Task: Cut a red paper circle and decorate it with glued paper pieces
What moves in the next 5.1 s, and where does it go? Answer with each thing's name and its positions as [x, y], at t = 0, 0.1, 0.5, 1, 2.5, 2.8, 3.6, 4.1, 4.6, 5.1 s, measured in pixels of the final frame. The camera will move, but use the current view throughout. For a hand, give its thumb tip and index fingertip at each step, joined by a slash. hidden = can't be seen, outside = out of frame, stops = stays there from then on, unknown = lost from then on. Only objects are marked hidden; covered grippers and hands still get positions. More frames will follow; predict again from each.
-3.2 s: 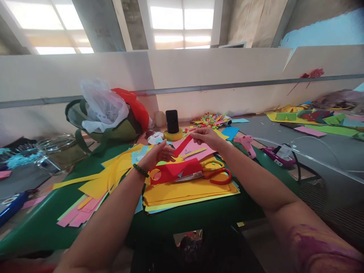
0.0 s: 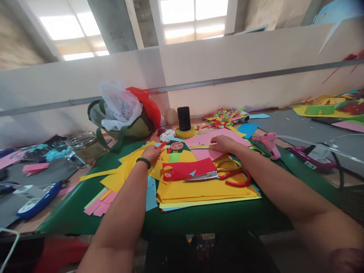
small red paper strip: [162, 146] hidden hidden hidden [155, 157] stops
red paper sheet with circular holes: hidden hidden hidden [160, 145] [150, 129] [158, 133] [183, 145] [185, 148] [179, 140] [179, 128]
right hand: [212, 147]/[210, 143] [211, 147]/[209, 142] [208, 149]/[206, 145] [208, 149]/[206, 145] [156, 123]/[155, 121] [163, 126]/[162, 123] [190, 142]/[184, 133] [187, 142]/[183, 126] [196, 141]/[190, 125] [205, 117]/[205, 106]

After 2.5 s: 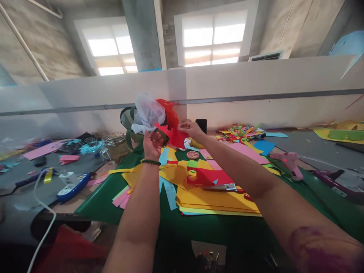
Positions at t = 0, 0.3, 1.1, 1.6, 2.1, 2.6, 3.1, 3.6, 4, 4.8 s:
red paper sheet with circular holes: [173, 136] [182, 140] [205, 153] [207, 155] [202, 148] [203, 137] [213, 152] [199, 187] [198, 197] [207, 205]
left hand: [147, 130]/[156, 132] [171, 132]/[180, 135] [203, 147]/[203, 146] unknown
right hand: [179, 130]/[178, 129] [187, 134]/[186, 131] [212, 151]/[207, 142] [211, 151]/[206, 136] [218, 151]/[212, 135] [230, 130]/[230, 120] [229, 176]/[219, 178] [241, 196]/[234, 185] [234, 216]/[223, 203] [225, 226]/[225, 212]

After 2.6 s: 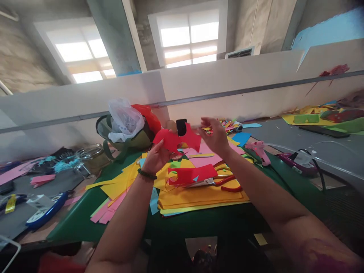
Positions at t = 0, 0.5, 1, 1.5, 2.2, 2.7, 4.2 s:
red paper sheet with circular holes: [177, 140] [183, 156] [178, 191] [178, 200] [185, 207] [186, 210] [139, 240]
left hand: [165, 138]/[173, 133] [171, 157]/[177, 148] [171, 203]/[166, 185] [167, 212]/[153, 190] [170, 225]/[167, 203] [188, 226]/[190, 204] [125, 240]/[122, 236]
right hand: [199, 131]/[199, 122] [197, 176]/[188, 179] [213, 191]/[209, 182] [209, 210]/[200, 201] [203, 222]/[204, 208] [210, 221]/[203, 217] [194, 217]/[189, 201]

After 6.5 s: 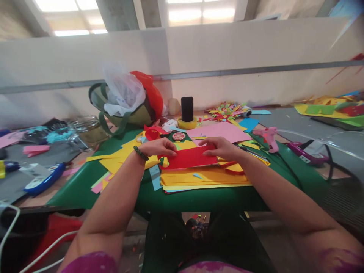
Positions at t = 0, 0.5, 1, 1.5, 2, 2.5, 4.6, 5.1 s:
wide red paper rectangle: [189, 158] [191, 159] [191, 164] [177, 123] [180, 130] [169, 125] hidden [137, 139]
left hand: [177, 157]/[175, 157] [173, 160]/[169, 160] [174, 164]/[169, 163] [172, 136]/[169, 139] [173, 141]/[171, 140] [164, 133]/[163, 132] unknown
right hand: [202, 153]/[198, 146] [205, 156]/[209, 155] [210, 163]/[217, 162] [207, 143]/[207, 143] [211, 138]/[210, 137] [208, 146]/[208, 147] [179, 163]/[180, 159] [177, 163]/[180, 162]

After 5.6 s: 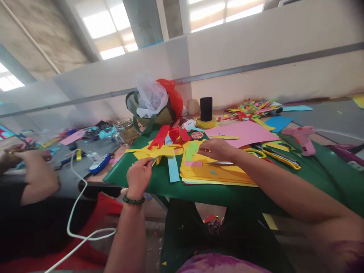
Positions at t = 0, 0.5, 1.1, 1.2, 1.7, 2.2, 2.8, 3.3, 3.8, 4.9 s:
light blue paper strip: hidden [140, 149] [158, 158] [166, 160] [165, 160] [162, 169] stops
pink paper strip: hidden hidden hidden hidden hidden hidden hidden hidden [142, 168] [141, 160]
left hand: [150, 161]/[153, 160] [138, 149]/[135, 151] [156, 161]/[154, 158] [158, 165]/[159, 163] [154, 167]/[155, 166] [163, 181]/[163, 180] [138, 172]/[136, 171] [138, 171]/[139, 169] [136, 173]/[138, 167] [129, 159]/[127, 163]
right hand: [199, 151]/[200, 153] [199, 152]/[201, 154] [189, 170]/[188, 162] [184, 192]/[179, 177] [183, 197]/[177, 181] [184, 200]/[178, 182] [184, 199]/[178, 181] [184, 198]/[180, 181] stops

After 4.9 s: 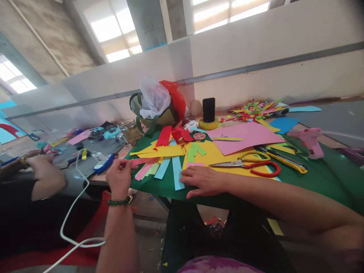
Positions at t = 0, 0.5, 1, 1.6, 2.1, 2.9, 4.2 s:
pink paper strip: [143, 161] [134, 160] [149, 164] [173, 170] [182, 162] [154, 142] [150, 156]
pink paper strip: hidden hidden hidden [175, 173] [198, 166] [227, 132] [205, 127]
right hand: [186, 200]/[183, 184] [186, 199]/[183, 184] [181, 194]/[173, 175] [187, 179]/[185, 176] [215, 181]/[204, 177] [240, 128]/[234, 129] [210, 127]/[209, 131]

